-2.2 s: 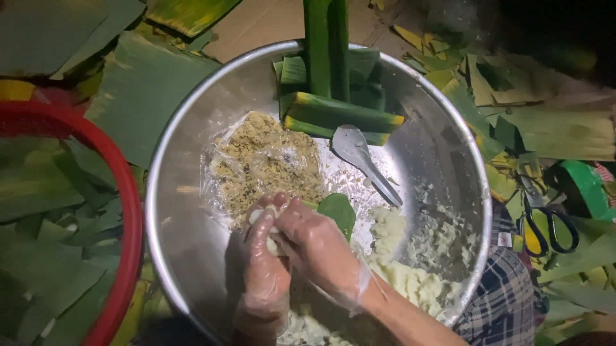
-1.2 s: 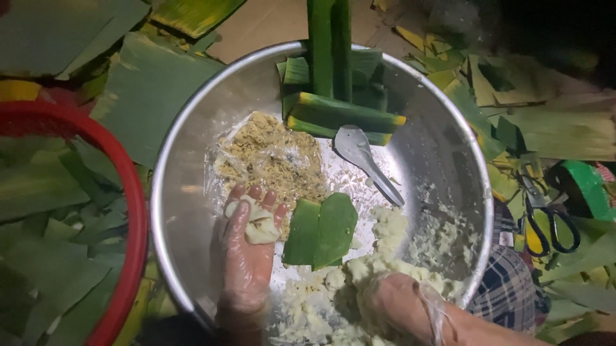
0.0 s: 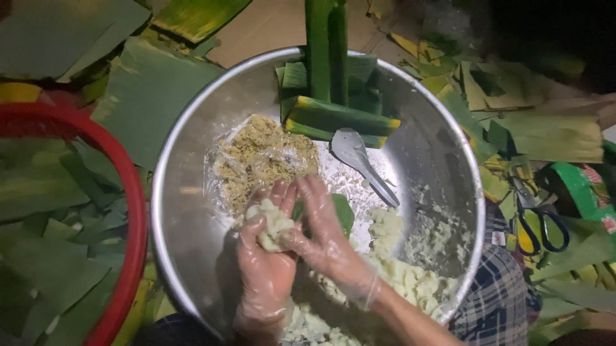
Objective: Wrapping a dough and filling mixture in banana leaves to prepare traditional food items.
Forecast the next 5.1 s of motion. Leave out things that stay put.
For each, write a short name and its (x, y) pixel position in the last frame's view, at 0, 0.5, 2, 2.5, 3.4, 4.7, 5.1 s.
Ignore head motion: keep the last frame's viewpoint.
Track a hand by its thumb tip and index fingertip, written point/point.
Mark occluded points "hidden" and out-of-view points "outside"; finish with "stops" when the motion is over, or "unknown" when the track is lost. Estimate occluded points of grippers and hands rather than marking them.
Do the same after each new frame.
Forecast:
filled white dough ball: (270, 226) (303, 273) (325, 229) (300, 240) (279, 235) (288, 233) (292, 247)
small layered banana leaf wrapper: (329, 223) (329, 223) (326, 227) (302, 224) (288, 225) (297, 224) (293, 220)
left hand: (267, 220)/(267, 190) (286, 243)/(282, 209) (302, 234)/(311, 225) (272, 240)/(290, 231) (259, 226)/(272, 215) (267, 227)/(283, 210) (275, 242)/(282, 219)
right hand: (282, 239)/(296, 176) (314, 288)/(294, 238) (331, 248)/(325, 213) (313, 264)/(305, 226) (370, 217)/(364, 209) (343, 336)/outside (282, 234)/(274, 219)

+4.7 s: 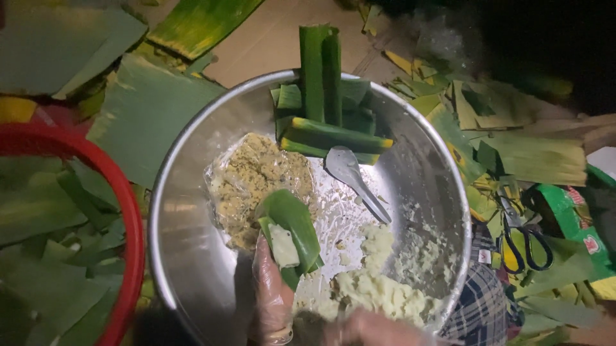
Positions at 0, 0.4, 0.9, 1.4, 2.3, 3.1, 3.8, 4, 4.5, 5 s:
filled white dough ball: (283, 246) (287, 261) (285, 249) (274, 250) (276, 251) (294, 258) (282, 245) (284, 257) (280, 261) (290, 253)
left hand: (262, 240)/(278, 222) (270, 254)/(277, 231) (272, 254)/(274, 238) (255, 241)/(269, 214) (255, 236)/(273, 221) (271, 251)/(276, 234) (274, 249)/(279, 222) (268, 246)/(278, 226) (258, 259)/(271, 238) (269, 254)/(275, 227)
right hand: outside (279, 251)/(271, 235) (291, 290)/(277, 252) (361, 198)/(358, 201) outside/(290, 334) (301, 257)/(290, 240) (292, 268)/(277, 252) (289, 279)/(276, 238) (294, 285)/(282, 250) (290, 274)/(275, 232)

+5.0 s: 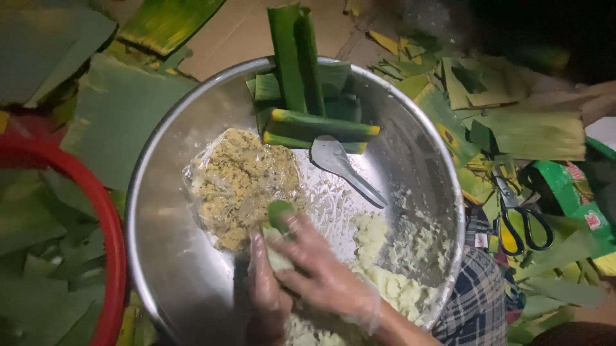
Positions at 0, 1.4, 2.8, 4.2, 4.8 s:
small layered banana leaf wrapper: (280, 231) (274, 270) hidden hidden hidden
lump of white dough: hidden hidden (422, 294) (270, 261) (313, 277)
left hand: (258, 253)/(263, 225) (260, 254)/(269, 229) (314, 258)/(319, 234) (270, 255)/(267, 228) (313, 270)/(305, 234)
right hand: (275, 275)/(259, 231) (288, 289)/(276, 247) (408, 281)/(399, 295) (355, 265)/(344, 264) (307, 271)/(295, 265)

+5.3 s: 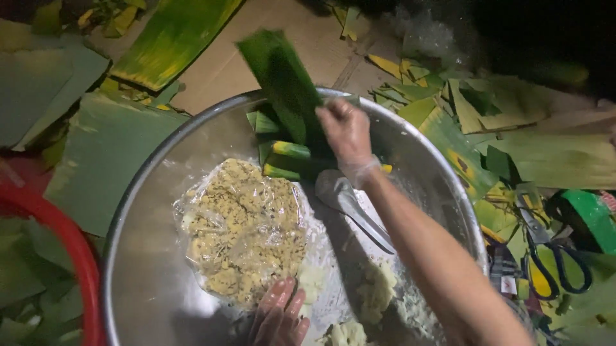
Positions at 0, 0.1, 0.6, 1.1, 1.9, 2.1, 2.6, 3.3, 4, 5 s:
long rolled banana leaf: (282, 86) (289, 62) (268, 292) (266, 281) (311, 305) (327, 319) (238, 295) outside (310, 281) (310, 281)
black-handled scissors: (544, 246) (544, 246) (544, 246) (530, 253) outside outside (407, 326) outside (511, 288) hidden
broad dark green banana leaf: (279, 121) (279, 121) (279, 121) (279, 121) (279, 121) (279, 121) (279, 121) (279, 121) (325, 129) outside
left hand: (296, 318)/(281, 296) (282, 317)/(285, 291) (288, 297)/(280, 269) (284, 309)/(282, 279) (320, 324)/(330, 320) outside/(338, 345) (225, 275)/(221, 257) (592, 308)/(589, 288) (282, 163)/(295, 137) (311, 314)/(304, 267)
right hand: (322, 116)/(322, 113) (326, 103)/(322, 100) (361, 281)/(342, 264) (522, 286)/(524, 271) outside outside outside outside (528, 319)/(527, 310) (470, 256)/(460, 245)

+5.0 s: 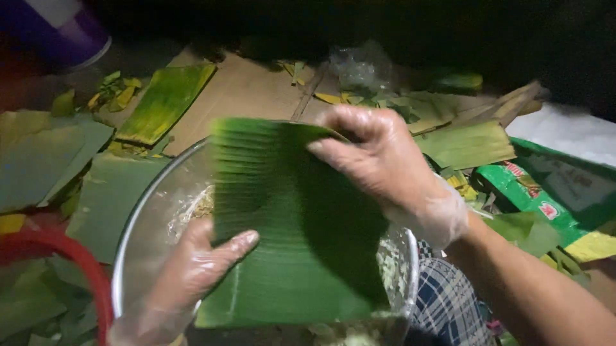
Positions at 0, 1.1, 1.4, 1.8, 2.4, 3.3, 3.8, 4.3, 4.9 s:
black-handled scissors: hidden (453, 233) (453, 233) (455, 235) (458, 237) (486, 300) (324, 316) (312, 302) (479, 227)
broad dark green banana leaf: (292, 223) (270, 282) (252, 264) (196, 238) (181, 260) (218, 235) (255, 279) (234, 286) (208, 295)
dark green banana leaf strip: hidden hidden hidden (357, 207) (393, 235) stops
left hand: (249, 240)/(248, 216) (219, 268)/(220, 251) (209, 241)/(219, 233) (159, 276)/(159, 269) (129, 275)/(128, 283) (154, 291)/(153, 297) (216, 333)/(221, 295) unknown
right hand: (313, 155)/(305, 149) (303, 236)/(298, 236) (311, 207)/(314, 208) (372, 175)/(375, 171) (461, 265)/(460, 246) (495, 283)/(474, 292) outside (323, 312)/(333, 318) (483, 246)/(496, 226)

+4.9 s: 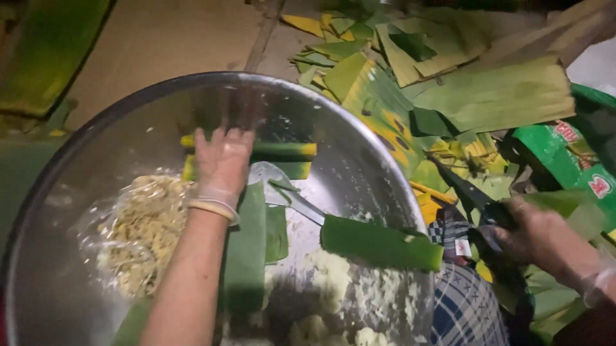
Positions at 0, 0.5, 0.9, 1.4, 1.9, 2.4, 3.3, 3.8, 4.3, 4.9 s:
black-handled scissors: (486, 210) (477, 214) (477, 214) (468, 210) (467, 205) (466, 206) (489, 219) outside outside (366, 304)
curled yellow-edged banana leaf: (250, 159) (245, 256) (270, 324) (284, 257) (289, 245) (278, 283) (264, 259) (317, 288) (304, 324) (300, 273)
left hand: (238, 148)/(244, 133) (220, 265)/(225, 218) (211, 331)/(218, 290) (160, 317)/(168, 288) (277, 283)/(271, 238) (277, 316)/(255, 290) (271, 308)/(273, 291) (290, 342)/(293, 310) outside/(271, 340) (317, 270)/(305, 233)
right hand: (490, 233)/(505, 207) (295, 262)/(292, 169) (288, 319)/(302, 305) (464, 222)/(468, 205) (462, 255)/(481, 218) (451, 263)/(467, 236) (488, 239)/(488, 228) outside outside (374, 335)/(366, 314)

